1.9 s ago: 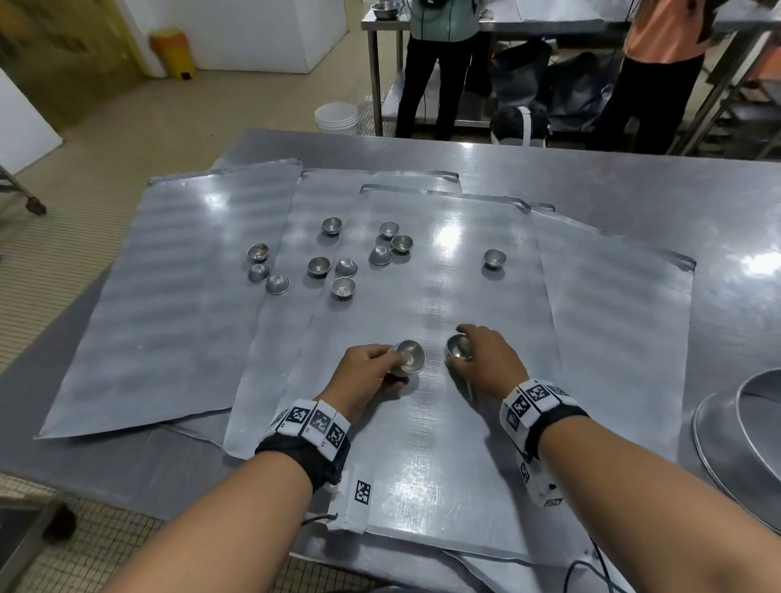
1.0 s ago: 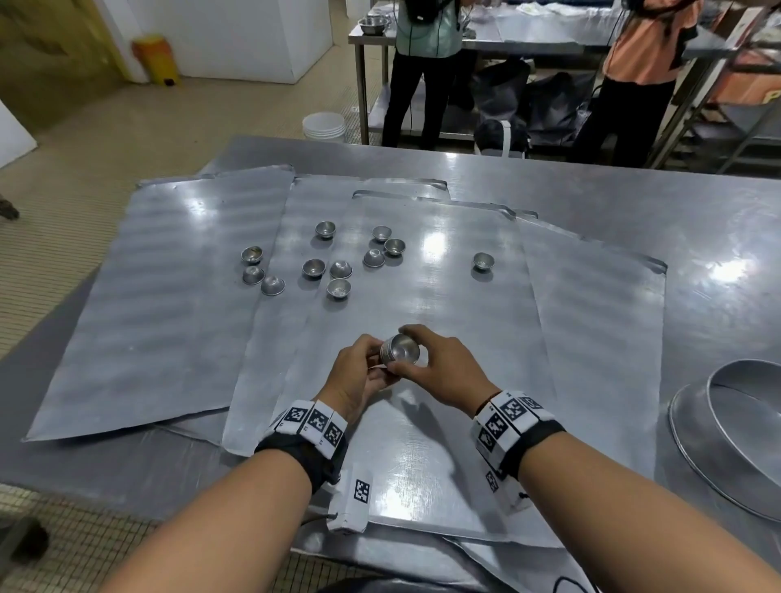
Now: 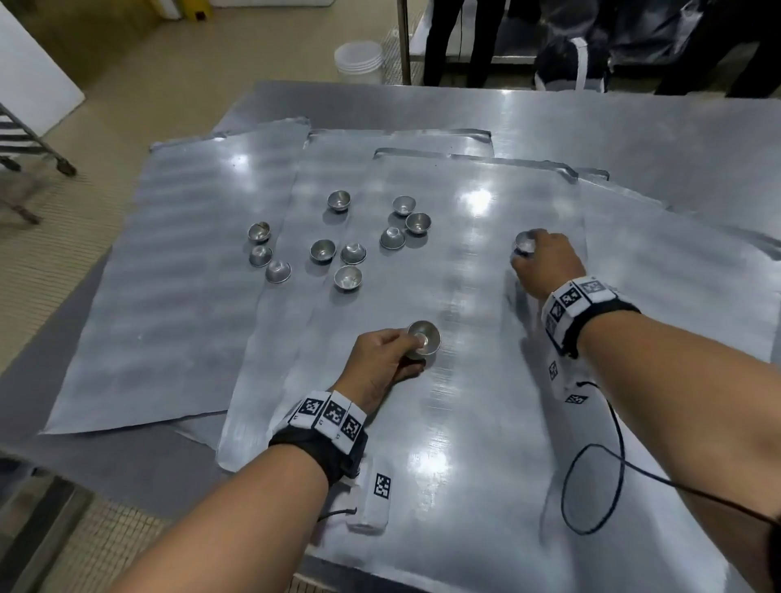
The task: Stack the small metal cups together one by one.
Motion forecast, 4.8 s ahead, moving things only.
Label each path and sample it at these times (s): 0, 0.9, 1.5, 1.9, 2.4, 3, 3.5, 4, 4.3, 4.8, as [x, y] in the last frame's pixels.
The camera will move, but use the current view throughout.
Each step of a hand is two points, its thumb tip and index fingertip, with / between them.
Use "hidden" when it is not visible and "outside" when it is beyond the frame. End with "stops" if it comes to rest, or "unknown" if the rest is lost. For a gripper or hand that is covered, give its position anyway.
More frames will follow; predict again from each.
small metal cup: [422, 339] [376, 355] [299, 362] [247, 366] [202, 343] [194, 345] stops
small metal cup: [526, 243] [423, 319] [267, 380] hidden hidden hidden hidden hidden hidden hidden
small metal cup: [349, 279] [349, 279] [349, 279] [349, 279] [349, 278] [343, 290] [335, 307] [335, 312] [328, 311] [326, 309]
small metal cup: [278, 271] [278, 271] [278, 271] [278, 271] [278, 271] [278, 271] [278, 271] [277, 272] [267, 269] [198, 241]
left hand: [421, 340]/[422, 340] [376, 355]/[380, 356] [285, 366]/[301, 368] [251, 361]/[258, 367] [204, 341]/[205, 342] [194, 336]/[201, 344] [235, 280]/[247, 265] [267, 276]/[282, 265] [264, 274]/[269, 261] [192, 232]/[197, 234]
right hand: [521, 255]/[528, 243] [411, 328]/[424, 310] [271, 388]/[288, 343] [314, 336]/[325, 324] [339, 284]/[355, 260] [329, 296]/[344, 292] [319, 316]/[337, 309] [318, 317]/[339, 308] [313, 317]/[332, 307] [309, 317]/[329, 309]

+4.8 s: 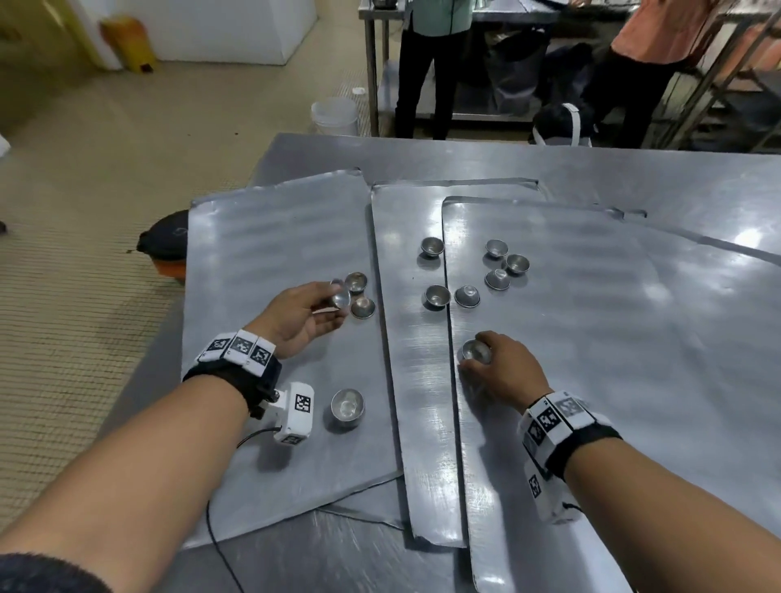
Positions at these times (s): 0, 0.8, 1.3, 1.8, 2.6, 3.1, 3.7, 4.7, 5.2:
small metal cup: [475, 353] [326, 331] hidden hidden hidden hidden hidden hidden hidden
small metal cup: [338, 296] [314, 336] [301, 342] [303, 340] [303, 348] [299, 355] [301, 359] [296, 347] [288, 351]
small metal cup: [362, 307] [362, 307] [362, 307] [362, 307] [349, 318] [344, 322] [352, 339] hidden hidden
left hand: [338, 287]/[342, 289] [309, 335]/[324, 324] [290, 339]/[303, 337] [295, 340]/[306, 337] [295, 347]/[303, 341] [289, 354]/[298, 349] [302, 362]/[307, 351] [298, 351]/[300, 339] [291, 354]/[292, 342]
right hand: [464, 363]/[474, 353] [312, 350]/[322, 310] [332, 334]/[342, 314] [358, 297]/[361, 290] [350, 314]/[356, 316] [347, 330]/[338, 307] [348, 346]/[350, 331] [340, 318]/[347, 305] [350, 287]/[352, 279]

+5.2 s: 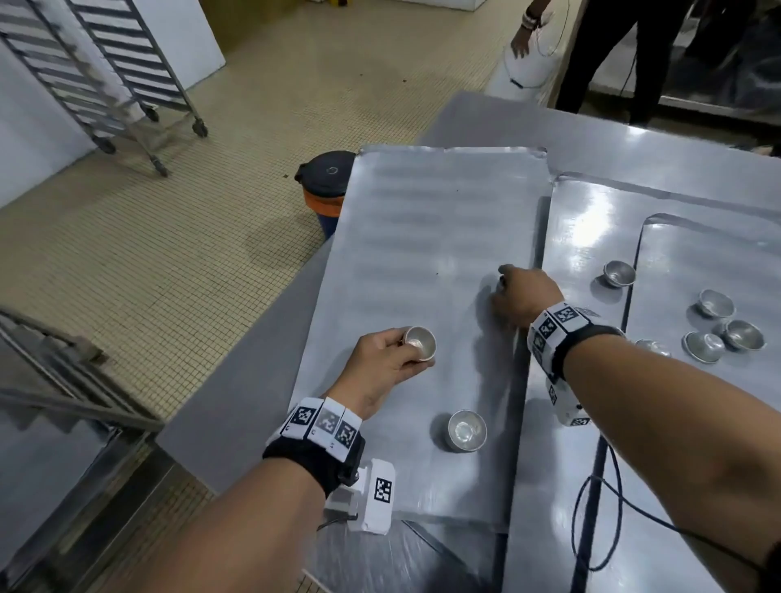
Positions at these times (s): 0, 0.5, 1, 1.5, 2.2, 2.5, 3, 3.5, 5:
small metal cup: [419, 344] [432, 348] [458, 357] [497, 355] [517, 359] [508, 356] [521, 371] [604, 394] [652, 414]
small metal cup: [504, 282] [484, 316] [475, 355] hidden hidden hidden hidden hidden hidden
small metal cup: [609, 342] [609, 342] [609, 342] [607, 342] [604, 343] [547, 341] [536, 368] hidden hidden
small metal cup: [650, 347] [650, 347] [650, 347] [650, 347] [650, 347] [650, 347] [650, 347] [650, 347] [692, 421]
left hand: [423, 350]/[427, 337] [437, 354]/[440, 342] [453, 365]/[475, 354] [496, 359]/[503, 352] [520, 369]/[527, 358] [500, 358]/[516, 358] [514, 362]/[533, 369] [605, 399]/[605, 392] [654, 421]/[659, 415]
right hand: [501, 291]/[503, 282] [462, 334]/[476, 314] [459, 379]/[467, 331] [559, 348]/[564, 324] [592, 347]/[606, 355] [533, 354]/[536, 331] [520, 380]/[532, 339] [697, 390]/[695, 381] [685, 431]/[692, 427]

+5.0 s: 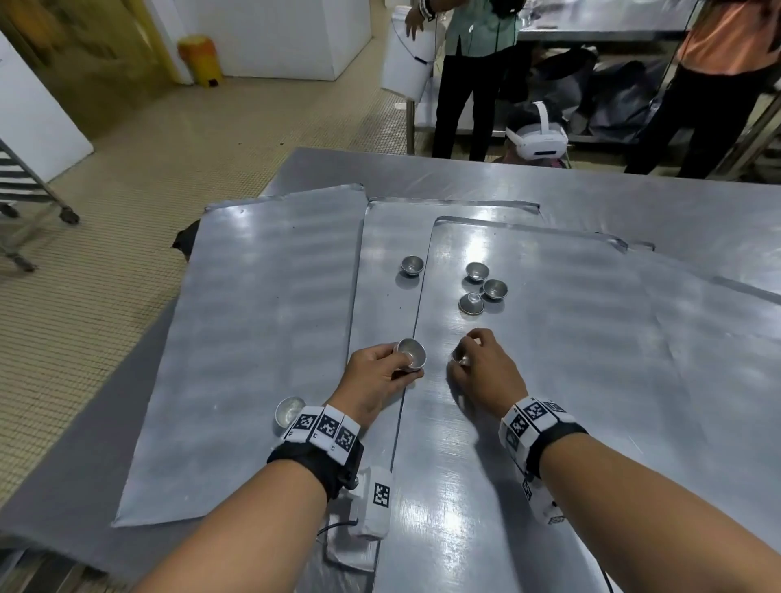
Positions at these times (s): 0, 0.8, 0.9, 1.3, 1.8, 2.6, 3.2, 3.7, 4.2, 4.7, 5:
small metal cup: [410, 355] [407, 356] [407, 354] [414, 350] [416, 345] [422, 349] stops
small metal cup: [464, 357] [442, 340] [427, 342] hidden hidden hidden hidden hidden hidden hidden hidden
small metal cup: [471, 304] [471, 304] [471, 304] [471, 304] [471, 304] [474, 333] [484, 338] [485, 338] [450, 333] [431, 344] hidden
left hand: [412, 359]/[415, 354] [401, 361]/[410, 358] [400, 359]/[411, 356] [407, 352]/[416, 353] [415, 347]/[417, 341] [423, 353]/[426, 345] [426, 351]/[429, 344] [424, 353]/[426, 347] [429, 351]/[431, 354] [422, 349]/[432, 351] [419, 346]/[425, 350]
right hand: [453, 364]/[460, 360] [426, 348]/[442, 321] [411, 351]/[425, 324] [416, 353]/[423, 325] [471, 312]/[469, 290] [462, 341]/[470, 329] [471, 341]/[483, 327] [469, 343]/[482, 329] [436, 340]/[450, 315] [414, 356]/[427, 328] [457, 335]/[472, 312]

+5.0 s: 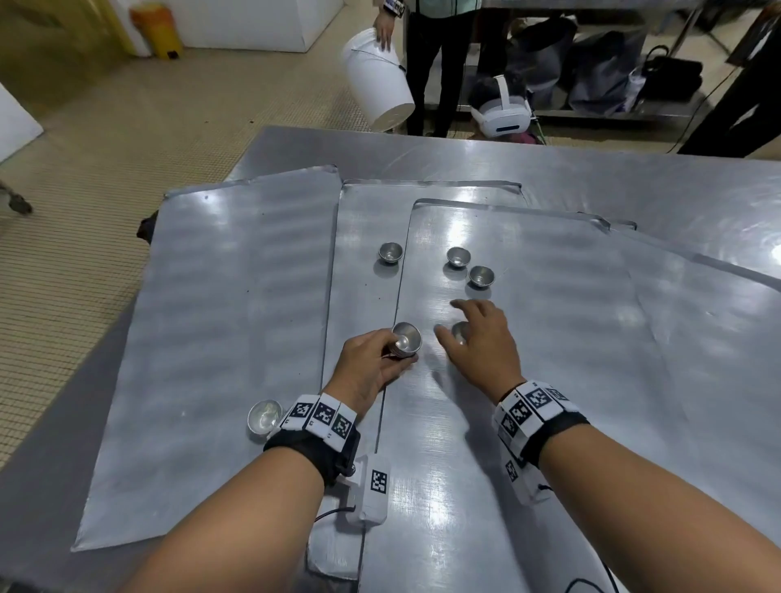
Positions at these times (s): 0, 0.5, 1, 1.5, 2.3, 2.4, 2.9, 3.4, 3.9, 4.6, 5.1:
small metal cup: [405, 339] [407, 341] [404, 338] [408, 335] [405, 336] [405, 336] [398, 333] [407, 335] [410, 343] [405, 321] [400, 314]
small metal cup: [461, 331] [466, 332] [422, 329] hidden hidden hidden hidden hidden hidden hidden hidden
small metal cup: [481, 276] [481, 276] [481, 276] [481, 276] [472, 285] [476, 280] [473, 273] [478, 297] [445, 315] hidden hidden
left hand: [398, 341]/[405, 344] [407, 347]/[407, 340] [396, 342]/[407, 344] [408, 340]/[411, 337] [406, 338]/[409, 334] [405, 340]/[409, 335] [396, 337]/[398, 331] [406, 340]/[409, 334] [402, 341]/[410, 345] [403, 322]/[404, 321] [398, 315]/[402, 314]
right hand: [438, 327]/[453, 302] [455, 340]/[468, 323] [407, 340]/[420, 311] [460, 320]/[459, 297] [465, 304]/[480, 306] [465, 303]/[483, 299] [470, 290]/[475, 278] [468, 305]/[482, 285] [429, 326]/[443, 299] [460, 294]/[463, 282] [454, 265]/[456, 267]

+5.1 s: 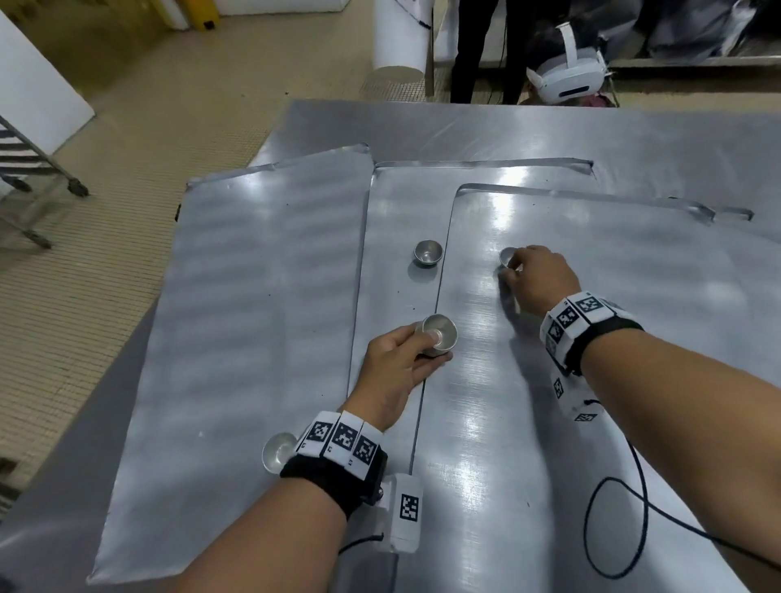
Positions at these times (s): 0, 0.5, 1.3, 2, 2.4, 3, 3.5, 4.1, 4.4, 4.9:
small metal cup: [279, 452] [279, 452] [279, 452] [279, 452] [279, 452] [279, 452] [279, 452] [282, 451] [300, 444] [370, 444]
small metal cup: [437, 335] [440, 354] [418, 365] [380, 341] [372, 340] [373, 365] [380, 396] [387, 433] [388, 444] [460, 481]
small metal cup: [510, 258] [524, 315] [427, 356] hidden hidden hidden hidden hidden hidden hidden
small metal cup: [427, 253] [427, 253] [427, 253] [427, 252] [424, 269] [388, 359] hidden hidden hidden hidden
left hand: [435, 337]/[439, 334] [443, 364]/[446, 355] [415, 353]/[426, 356] [375, 341]/[381, 341] [367, 341]/[373, 340] [357, 358]/[372, 363] [336, 381]/[367, 390] [289, 461]/[290, 405] [298, 474]/[300, 441] [390, 497]/[384, 443]
right hand: [504, 269]/[506, 270] [507, 324]/[524, 310] [422, 370]/[433, 328] [421, 260]/[432, 234] [417, 275]/[432, 270] [373, 370]/[388, 329] [354, 425]/[367, 371] [367, 462]/[379, 421] [370, 471]/[383, 430] [429, 508]/[452, 462]

